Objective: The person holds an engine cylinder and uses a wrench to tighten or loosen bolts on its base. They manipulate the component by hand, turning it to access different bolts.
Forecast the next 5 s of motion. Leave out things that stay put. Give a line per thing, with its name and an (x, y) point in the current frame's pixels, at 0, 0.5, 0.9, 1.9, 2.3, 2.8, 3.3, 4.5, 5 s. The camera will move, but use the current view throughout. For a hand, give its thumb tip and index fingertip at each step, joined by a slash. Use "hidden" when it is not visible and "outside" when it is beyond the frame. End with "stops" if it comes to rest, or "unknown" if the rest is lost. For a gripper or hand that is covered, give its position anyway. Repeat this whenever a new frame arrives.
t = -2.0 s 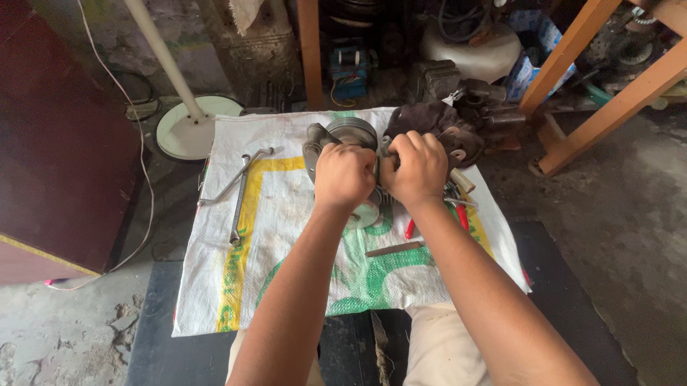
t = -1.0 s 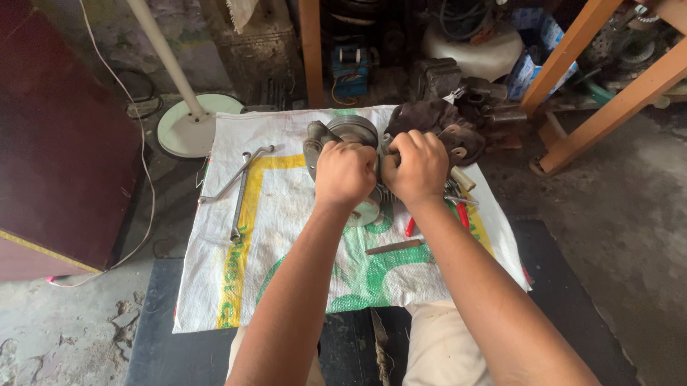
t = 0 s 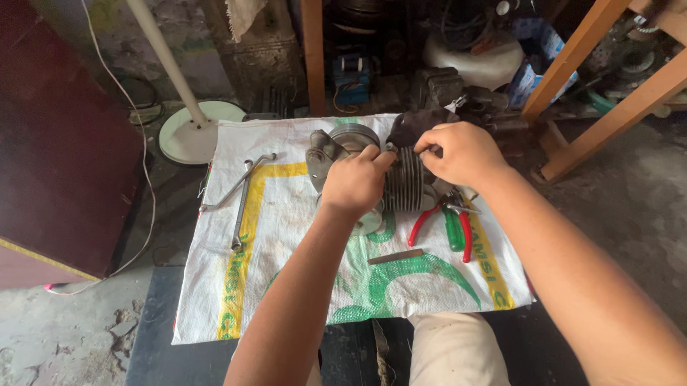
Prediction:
small finned metal engine: (376, 177) (375, 179) (375, 182) (377, 181) (377, 181) (377, 180) (381, 183) (359, 174) (362, 170)
left hand: (379, 171)/(391, 158) (376, 169)/(398, 155) (382, 168)/(403, 157) (385, 162)/(399, 159) (382, 164)/(399, 160) (383, 165)/(396, 159) (361, 158)/(353, 138) (305, 152)/(304, 145) (300, 143)/(307, 138)
right hand: (424, 156)/(418, 149) (423, 158)/(420, 154) (422, 161)/(420, 158) (425, 162)/(422, 159) (424, 162)/(421, 158) (427, 171)/(426, 167) (443, 174)/(462, 159) (394, 141)/(408, 117) (403, 140)/(418, 126)

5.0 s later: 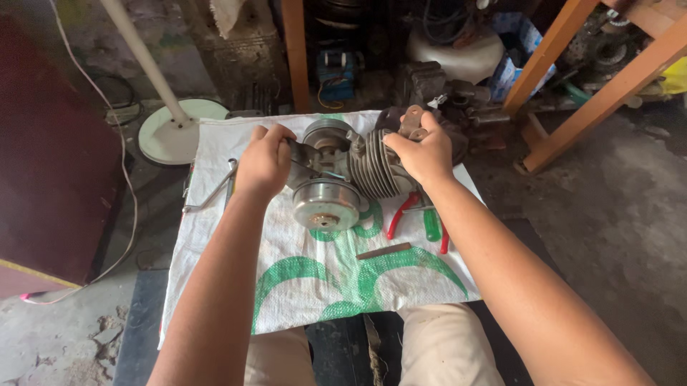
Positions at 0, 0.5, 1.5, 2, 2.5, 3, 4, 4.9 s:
small finned metal engine: (348, 169) (342, 173) (337, 174) (329, 170) (331, 169) (327, 168) (328, 167) (337, 173)
yellow-handled pliers: hidden hidden (411, 177) (411, 177) (405, 173) (399, 170) (414, 98) (458, 139)
left hand: (283, 143)/(291, 138) (274, 158)/(281, 149) (271, 168)/(275, 158) (256, 176)/(263, 165) (257, 175)/(264, 163) (253, 176)/(260, 164) (254, 175)/(261, 163) (274, 164)/(276, 157)
right hand: (388, 139)/(403, 123) (379, 141)/(402, 120) (395, 228)/(406, 199) (403, 229)/(420, 205) (376, 202)/(382, 191) (386, 186)/(400, 179) (416, 130)/(410, 130) (498, 152)/(484, 159)

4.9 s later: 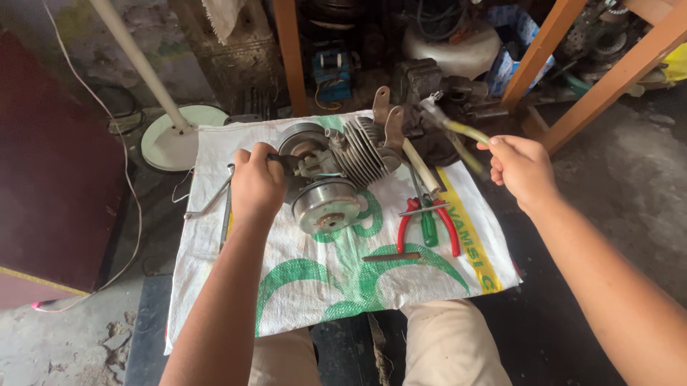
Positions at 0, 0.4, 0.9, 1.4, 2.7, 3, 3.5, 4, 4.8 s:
yellow-handled pliers: (453, 129) (432, 163) (437, 167) (444, 172) stops
left hand: (271, 161)/(273, 154) (271, 160)/(273, 155) (273, 159)/(274, 154) (268, 163)/(269, 157) (280, 164)/(281, 148) (297, 133)/(302, 125) (312, 99)/(318, 111) (326, 118)/(332, 109) (327, 104)/(330, 103)
right hand: (495, 141)/(481, 148) (456, 180)/(448, 187) (398, 159)/(416, 132) (353, 140)/(408, 89) (372, 162)/(369, 120) (336, 156)/(336, 110) (354, 94)/(343, 80) (356, 107)/(343, 106) (357, 111)/(346, 110)

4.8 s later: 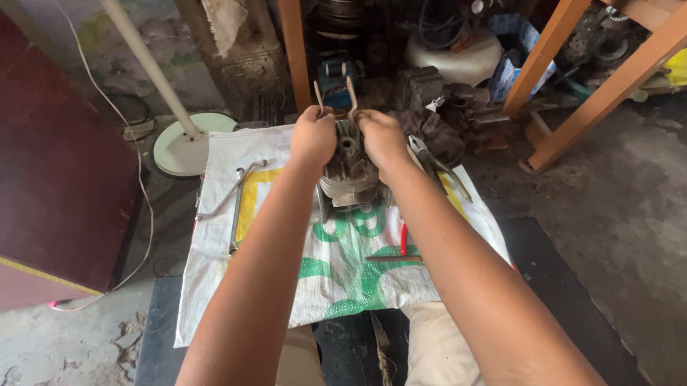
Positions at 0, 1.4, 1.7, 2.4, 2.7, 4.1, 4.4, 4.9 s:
silver offset ring wrench: (231, 192) (231, 192) (231, 192) (231, 192) (231, 192) (376, 56) (383, 71) (471, 46)
left hand: (332, 111)/(334, 111) (325, 109)/(334, 125) (327, 112)/(335, 127) (333, 115)/(333, 121) (306, 124)/(310, 125) (350, 92)/(341, 110) (359, 99)/(346, 113) (379, 144)/(342, 86)
right hand: (360, 118)/(349, 117) (458, 220)/(451, 204) (457, 223)/(452, 207) (429, 206)/(438, 172) (346, 192)/(359, 115) (349, 189)/(354, 113) (405, 88)/(388, 74) (462, 61)/(440, 60)

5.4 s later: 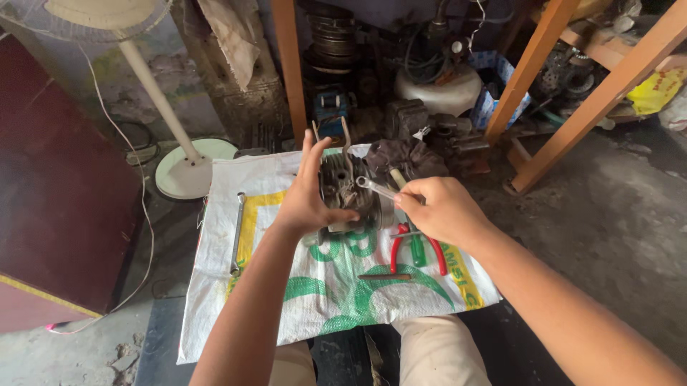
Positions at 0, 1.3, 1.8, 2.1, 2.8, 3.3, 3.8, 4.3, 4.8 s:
silver offset ring wrench: (406, 202) (404, 214) (407, 208) (411, 202) (408, 175) (411, 182) (412, 191) (413, 209) (412, 208)
left hand: (356, 220)/(327, 137) (352, 213)/(321, 144) (353, 213)/(324, 147) (359, 210)/(324, 149) (332, 156)/(302, 116) (333, 150)/(337, 149) stops
right hand: (398, 200)/(402, 203) (382, 196)/(378, 209) (387, 193)/(382, 206) (392, 189)/(384, 200) (405, 176)/(399, 181) (407, 175)/(403, 191) (408, 176)/(409, 197) (399, 180)/(395, 202) (394, 180)/(391, 199)

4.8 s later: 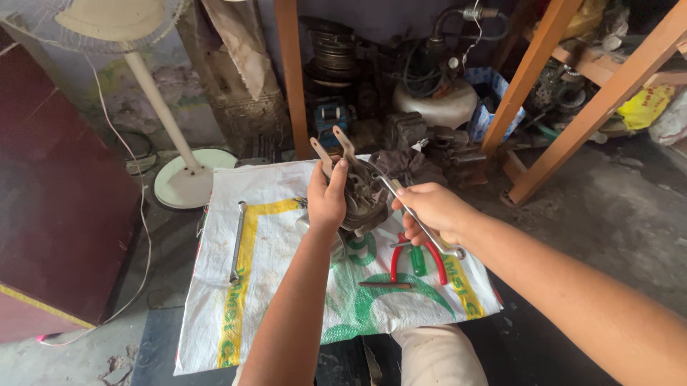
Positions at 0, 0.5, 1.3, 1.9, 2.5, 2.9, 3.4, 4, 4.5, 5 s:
silver offset ring wrench: (419, 219) (422, 218) (422, 210) (423, 202) (429, 171) (428, 173) (426, 183) (425, 197) (427, 189) (430, 165)
left hand: (341, 162)/(343, 161) (351, 171)/(336, 159) (372, 221)/(337, 164) stops
right hand: (400, 191)/(397, 210) (401, 193)/(400, 212) (397, 206)/(405, 203) (405, 205)/(407, 199) (417, 174)/(403, 171) (404, 189)/(404, 178) (403, 178)/(407, 189) (401, 180)/(408, 201) (402, 177)/(411, 191) (412, 156)/(412, 176)

